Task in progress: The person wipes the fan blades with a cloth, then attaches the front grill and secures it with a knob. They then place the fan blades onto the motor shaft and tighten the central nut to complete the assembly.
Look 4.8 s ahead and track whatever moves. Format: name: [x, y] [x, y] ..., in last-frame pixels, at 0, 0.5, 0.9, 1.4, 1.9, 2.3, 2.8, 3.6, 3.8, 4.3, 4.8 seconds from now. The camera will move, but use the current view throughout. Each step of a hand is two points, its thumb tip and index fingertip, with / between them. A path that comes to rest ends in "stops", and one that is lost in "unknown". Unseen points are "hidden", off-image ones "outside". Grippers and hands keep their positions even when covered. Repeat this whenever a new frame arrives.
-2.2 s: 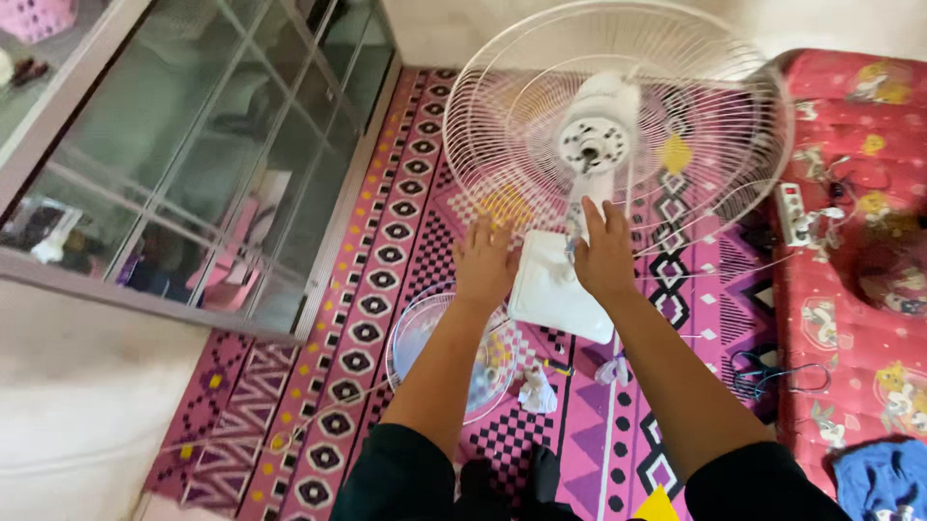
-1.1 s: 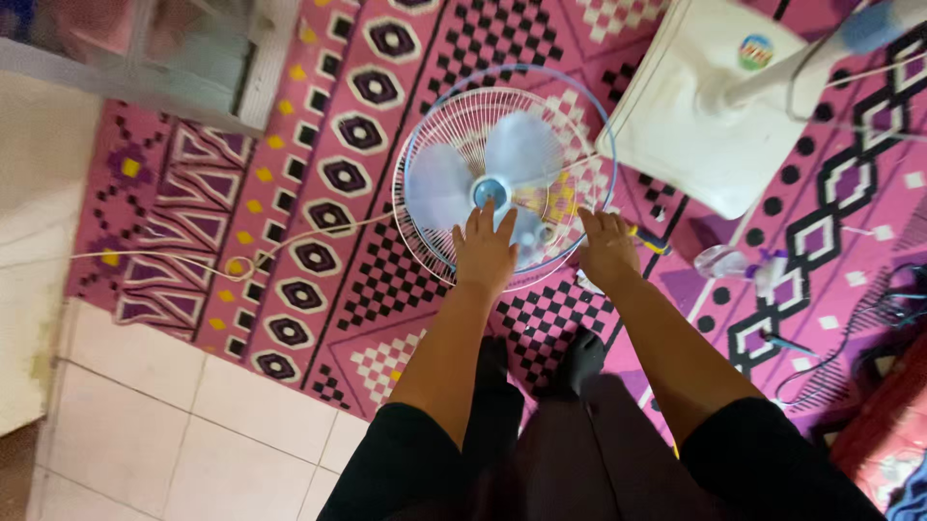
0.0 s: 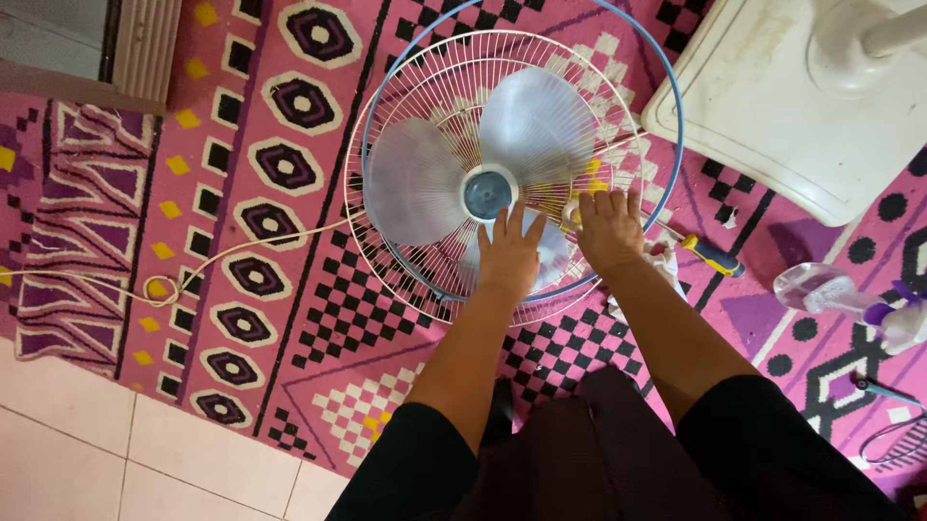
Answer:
white plastic ring nut: [578, 213] [634, 205] outside hidden hidden hidden hidden hidden hidden hidden hidden
left hand: [537, 257]/[542, 213] [547, 253]/[576, 183] [795, 335]/outside unknown
right hand: [579, 231]/[584, 193] [630, 241]/[668, 173] unknown

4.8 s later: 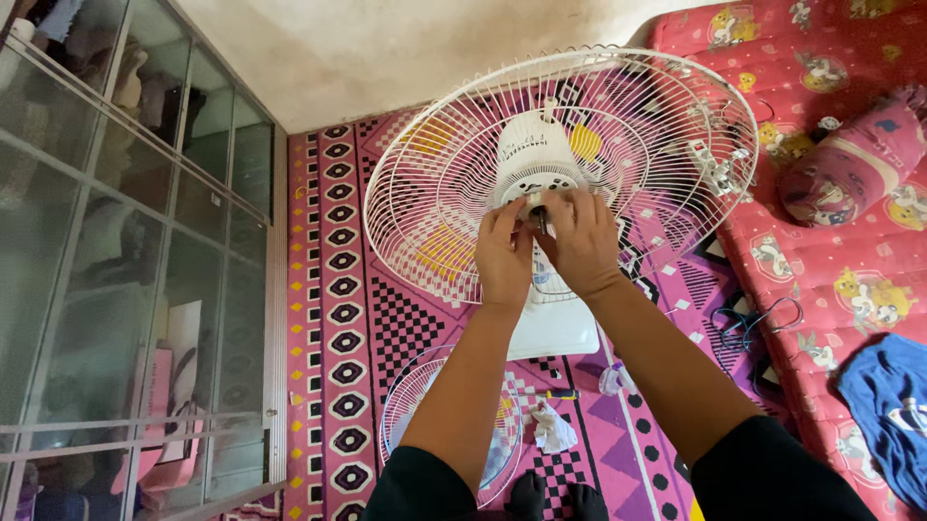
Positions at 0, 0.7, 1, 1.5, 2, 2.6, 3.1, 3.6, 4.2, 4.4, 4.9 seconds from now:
left hand: [527, 226]/[524, 197] [529, 224]/[524, 202] [529, 224]/[523, 200] [528, 220]/[518, 205] [533, 218]/[537, 201] [503, 227]/[509, 216] [500, 218]/[517, 207] [519, 217]/[524, 213] [520, 225]/[540, 184] [518, 223]/[537, 179] [510, 222]/[516, 196]
right hand: [541, 226]/[542, 194] [538, 225]/[541, 194] [544, 225]/[535, 194] [541, 229]/[533, 198] [529, 228]/[559, 198] [527, 219]/[556, 200] [519, 217]/[571, 198] [537, 204]/[561, 212] [527, 207]/[556, 200] [527, 221]/[546, 189] [520, 213]/[558, 195]

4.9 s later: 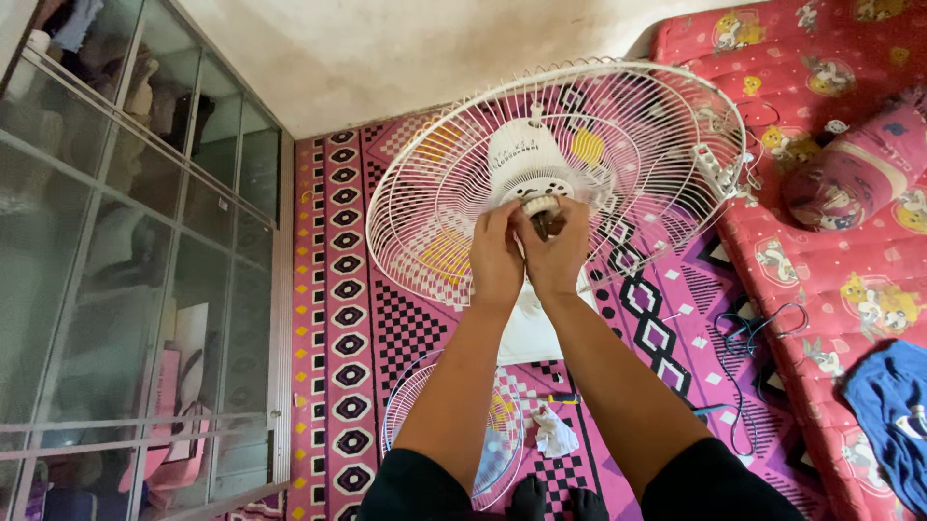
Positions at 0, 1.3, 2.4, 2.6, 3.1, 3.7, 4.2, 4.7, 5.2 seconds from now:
white plastic ring nut: [542, 211] [536, 211] [527, 215] stops
left hand: [508, 227]/[513, 202] [516, 229]/[513, 215] [516, 230]/[507, 218] [517, 228]/[507, 216] [513, 227]/[505, 218] [511, 226]/[502, 212] [510, 227]/[505, 217] [514, 231]/[505, 221] [515, 226]/[513, 214]
right hand: [517, 218]/[555, 201] [511, 214]/[551, 203] [520, 206]/[547, 214] [535, 210]/[544, 208] [537, 225]/[537, 213] [546, 206]/[550, 220] [543, 207]/[547, 220] [543, 222]/[541, 209] [538, 212]/[545, 218]

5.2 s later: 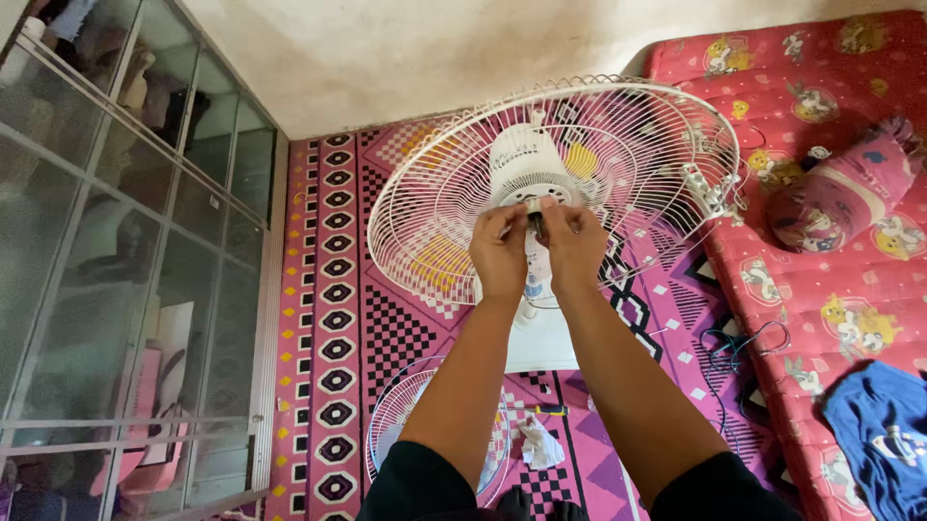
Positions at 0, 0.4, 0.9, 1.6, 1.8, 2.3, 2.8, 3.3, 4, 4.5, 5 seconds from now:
white plastic ring nut: [533, 210] [531, 209] [531, 212] [530, 216] [538, 213] [534, 219] [550, 206] [559, 196] stops
left hand: [523, 217]/[522, 205] [515, 223]/[512, 215] [517, 218]/[512, 213] [512, 236]/[515, 216] [509, 233]/[512, 215] [507, 247]/[510, 221] [509, 264]/[519, 220] [501, 279]/[513, 230] stops
right hand: [547, 204]/[552, 210] [556, 205]/[553, 216] [557, 223]/[550, 203] [545, 239]/[541, 200] [550, 243]/[557, 204] [555, 233]/[549, 211] [530, 212]/[559, 194] [541, 193]/[573, 188] [533, 202]/[572, 195] [539, 186]/[559, 207] [530, 200]/[572, 190]

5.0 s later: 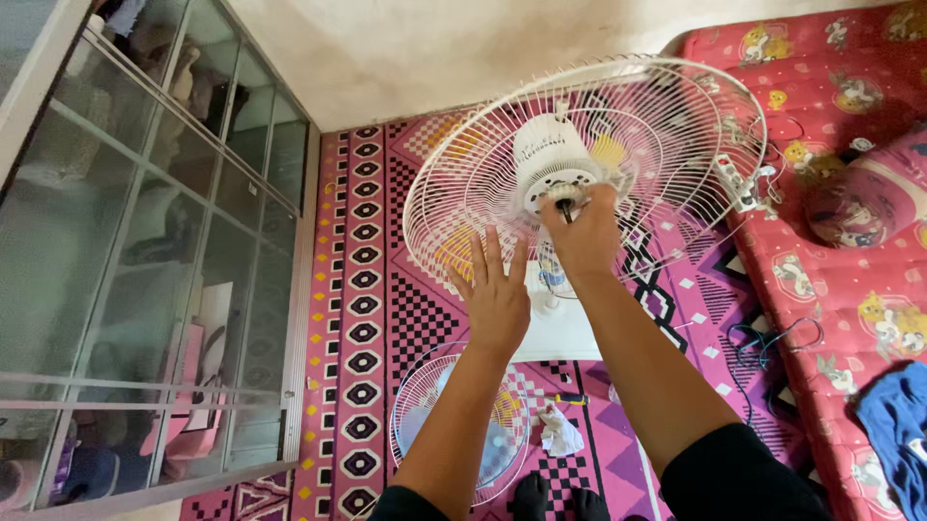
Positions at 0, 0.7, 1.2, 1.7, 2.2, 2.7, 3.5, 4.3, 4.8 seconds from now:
right hand: [541, 202]/[584, 191] [537, 212]/[574, 196] [540, 206]/[586, 188] [565, 185]/[563, 211] [561, 188]/[565, 208] [561, 190]/[557, 210] [540, 206]/[578, 209] [533, 218]/[572, 195] [543, 208]/[583, 200]

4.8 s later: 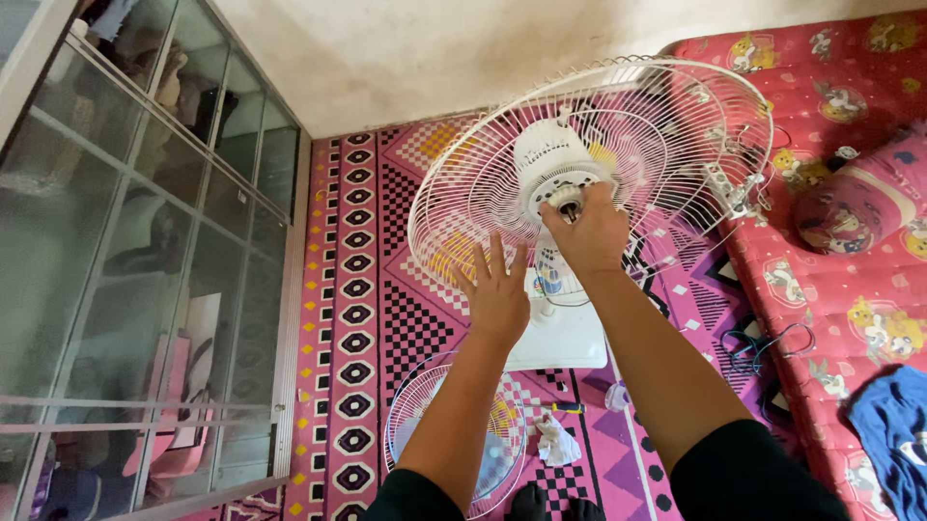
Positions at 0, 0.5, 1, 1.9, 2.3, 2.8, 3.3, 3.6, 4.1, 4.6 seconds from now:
white plastic ring nut: [568, 204] [558, 206] [554, 212] [556, 209] [566, 216] [601, 220] [601, 220] [601, 220] hidden hidden
left hand: [513, 291]/[521, 243] [516, 295]/[518, 247] [514, 292]/[520, 245] [515, 297]/[517, 245] [511, 298]/[519, 246] [530, 321]/[528, 266] [533, 415]/[526, 365] [535, 498]/[524, 439] outside/[510, 508] outside
right hand: [543, 210]/[582, 203] [556, 186]/[588, 191] [533, 224]/[569, 205] [534, 203]/[568, 206] [550, 206]/[578, 213] [585, 292]/[600, 242] [619, 389]/[610, 333] [633, 452]/[615, 393] [613, 505]/[598, 448] outside/[585, 503]

